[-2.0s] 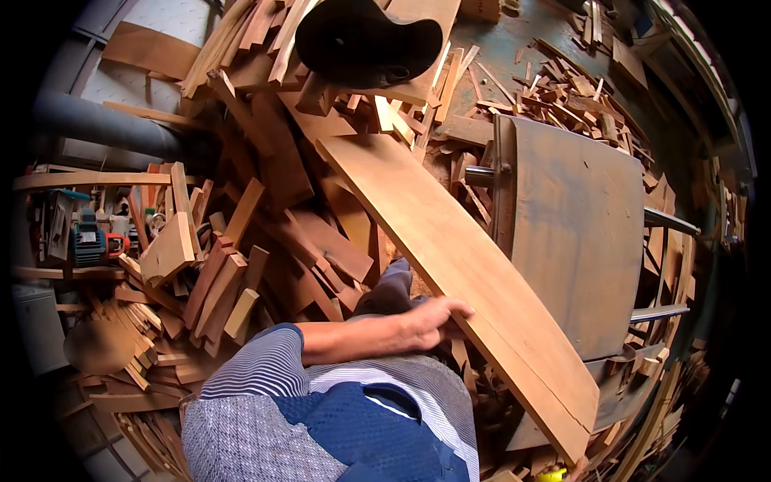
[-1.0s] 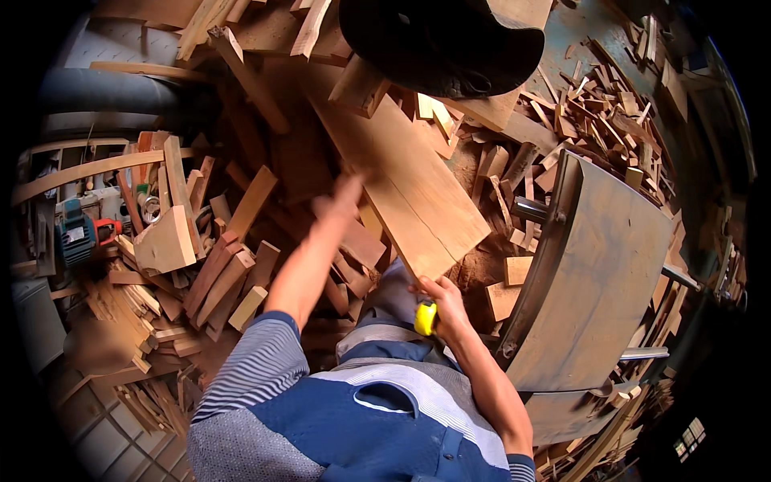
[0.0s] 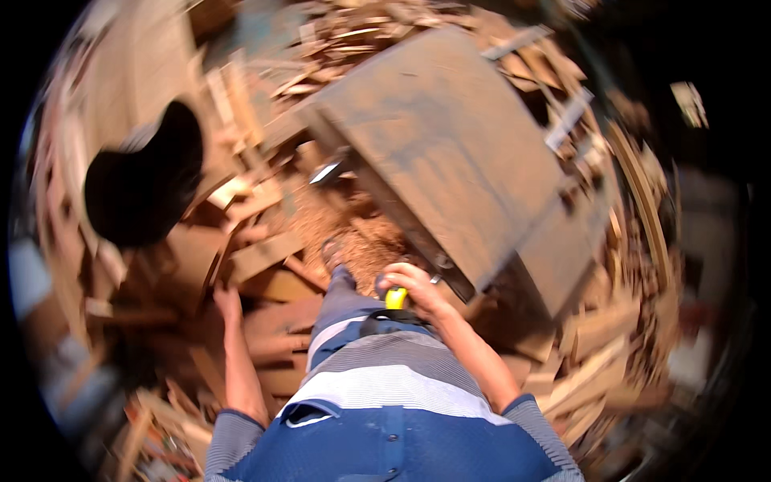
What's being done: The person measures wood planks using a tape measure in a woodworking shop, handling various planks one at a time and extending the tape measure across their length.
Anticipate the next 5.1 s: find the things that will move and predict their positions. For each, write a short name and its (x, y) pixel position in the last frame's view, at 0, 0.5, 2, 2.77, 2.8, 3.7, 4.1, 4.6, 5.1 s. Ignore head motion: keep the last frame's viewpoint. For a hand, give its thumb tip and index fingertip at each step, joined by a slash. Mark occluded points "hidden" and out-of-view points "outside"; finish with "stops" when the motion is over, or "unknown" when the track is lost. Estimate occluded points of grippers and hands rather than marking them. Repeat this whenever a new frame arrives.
yellow tape measure: (395, 298) (478, 322) hidden hidden hidden hidden hidden hidden hidden
left hand: (239, 278)/(230, 271) (409, 242)/(415, 224) (461, 205)/(482, 187) (454, 203)/(480, 182) stops
right hand: (392, 275)/(388, 272) (496, 306)/(489, 302) (375, 346)/(370, 344) (376, 350)/(372, 356) (377, 350)/(372, 356) (366, 352)/(365, 348) (365, 360)/(362, 356) (370, 359)/(365, 358) (369, 354)/(363, 354)

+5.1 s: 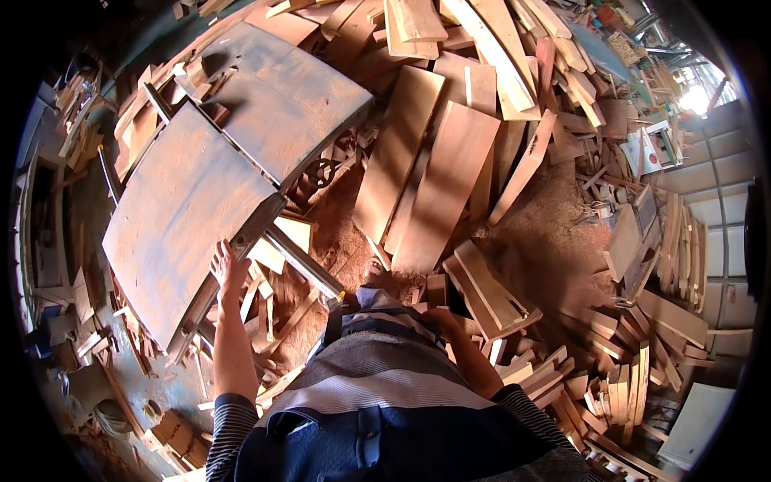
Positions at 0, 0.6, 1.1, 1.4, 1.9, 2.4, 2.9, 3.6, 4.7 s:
yellow tape measure: hidden hidden hidden hidden hidden hidden (451, 230) (440, 74) (437, 92)
rough-edged pinkish plank: (417, 17) (417, 17) (417, 17) (417, 17) (417, 17) (417, 17) (417, 17) (417, 17) outside
left hand: (246, 261)/(223, 239) (245, 262)/(221, 239) (246, 263)/(221, 241) (245, 264)/(222, 242) (243, 265)/(221, 245) (242, 246)/(225, 233) (371, 142)/(372, 133) (369, 101)/(371, 98) (367, 44)/(369, 51)
right hand: (422, 311)/(422, 317) (420, 309)/(423, 317) (423, 311)/(426, 317) (428, 310)/(429, 316) (443, 300)/(442, 303) (459, 293)/(458, 293) (450, 210)/(447, 216) (439, 57)/(440, 63) (438, 78)/(438, 84)

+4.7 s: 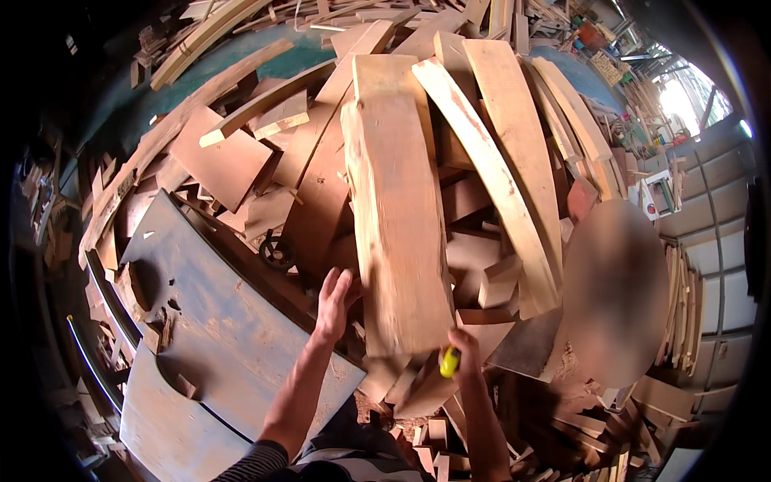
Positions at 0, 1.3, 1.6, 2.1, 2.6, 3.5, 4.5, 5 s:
yellow tape measure: (449, 360) outside outside outside outside hidden hidden (435, 427)
rough-edged pinkish plank: (400, 223) (449, 480) outside outside (474, 454) (479, 427) stops
short yellowish plank: (388, 77) (388, 77) (388, 77) (388, 77) (388, 77) (388, 77) (402, 181) (426, 310)
left hand: (348, 278)/(352, 275) (438, 467)/(436, 471) (416, 479)/(406, 476) (363, 425)/(355, 423) (387, 440)/(381, 438) (405, 339)/(393, 333) (391, 256)/(390, 251) (412, 382)/(415, 370)
right hand: (452, 331)/(451, 338) outside outside outside outside outside (426, 463)/(424, 464) (455, 398)/(435, 388)

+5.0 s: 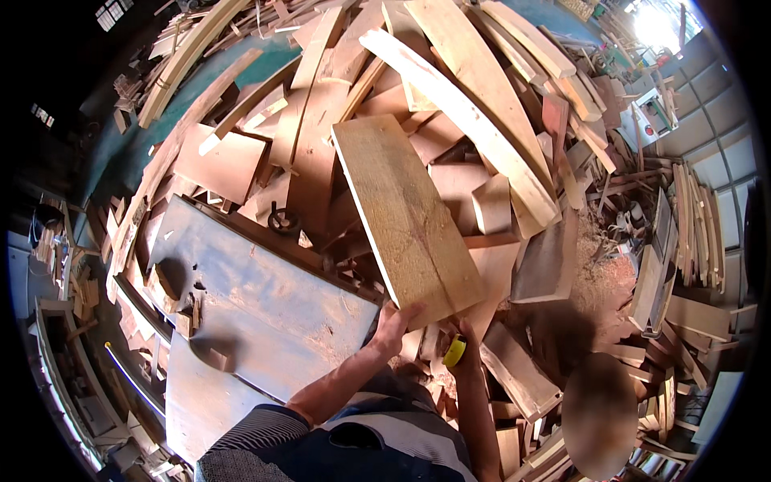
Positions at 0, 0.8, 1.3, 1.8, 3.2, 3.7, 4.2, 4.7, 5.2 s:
yellow tape measure: (454, 352) (476, 383) outside (536, 464) hidden hidden hidden hidden hidden
short yellowish plank: (406, 217) (430, 289) (476, 416) (534, 399) (523, 359) stops
left hand: (420, 303)/(421, 294) (376, 255)/(393, 256) (461, 397)/(458, 395) (502, 397)/(497, 397) (431, 319)/(424, 312) (410, 312)/(407, 312) (426, 347)/(422, 349) (440, 314)/(432, 306) (391, 226)/(379, 214)
right hand: (467, 317)/(447, 312) (485, 355)/(473, 357) (515, 469)/(506, 471) (550, 443)/(545, 445) (460, 425)/(457, 422) (455, 408)/(455, 404) (472, 434)/(468, 430) (471, 426)/(469, 423) (453, 419)/(457, 416)

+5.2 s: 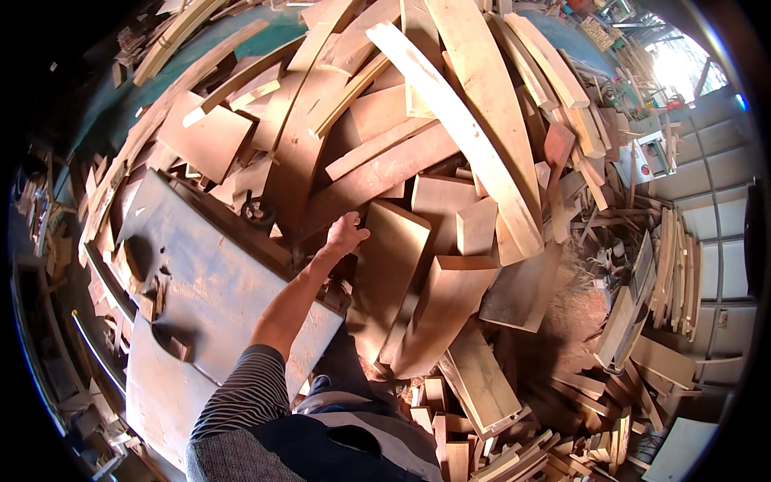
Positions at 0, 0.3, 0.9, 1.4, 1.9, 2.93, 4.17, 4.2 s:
yellow tape measure: hidden hidden hidden (411, 453) (421, 440) (448, 459) (439, 381) (438, 380)
long narrow pale beam: (464, 130) (464, 130) (453, 137) (462, 166) (392, 256) (385, 299) (306, 296) (304, 296)
left hand: (368, 233)/(357, 219) (404, 197)/(393, 197) (459, 132)/(460, 131) (461, 163)/(467, 150) (399, 289)/(439, 276) (389, 331)/(417, 330) (361, 362)/(368, 366) (364, 364)/(370, 368)
right hand: (407, 430)/(412, 427) (401, 428)/(408, 426) (377, 448)/(379, 447) (419, 436)/(412, 428) (426, 442)/(420, 431) (462, 449)/(460, 433) (431, 385)/(437, 365) (430, 385)/(436, 365)

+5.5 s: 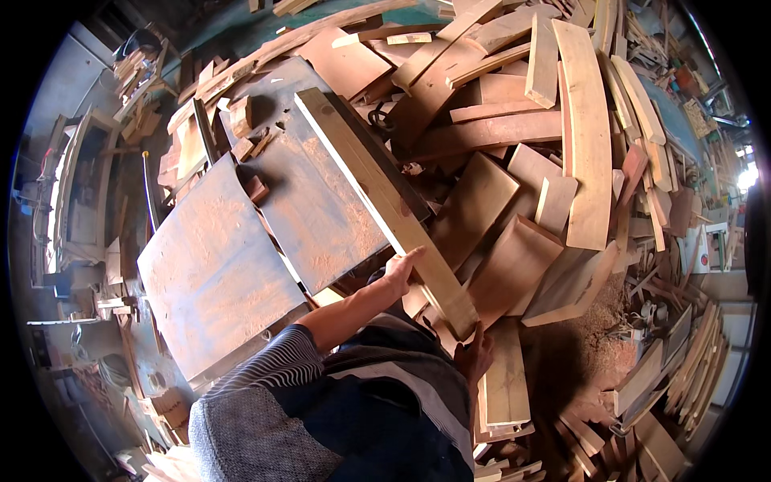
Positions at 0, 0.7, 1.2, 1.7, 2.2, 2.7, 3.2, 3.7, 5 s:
yellow tape measure: hidden hidden (470, 359) (468, 356) (460, 355) (459, 353) (465, 351) hidden (471, 325)
long narrow pale beam: (385, 207) (403, 206) (405, 203) (395, 213) (388, 211) (391, 214) (392, 215) (395, 212) (384, 214)
left hand: (421, 248)/(423, 250) (414, 237)/(416, 242) (424, 222)/(418, 215) (410, 227)/(410, 220) (425, 256)/(425, 256) (421, 258)/(423, 261) (421, 267)/(421, 266) (462, 337)/(459, 341) (351, 158)/(354, 160)
right hand: (463, 345)/(480, 323) (470, 336)/(466, 332) (483, 333)/(464, 335) (486, 330)/(470, 332) (479, 329)/(461, 333) (477, 330)/(465, 333) (481, 333)/(474, 333) (460, 335)/(474, 320) (460, 324)/(466, 316)

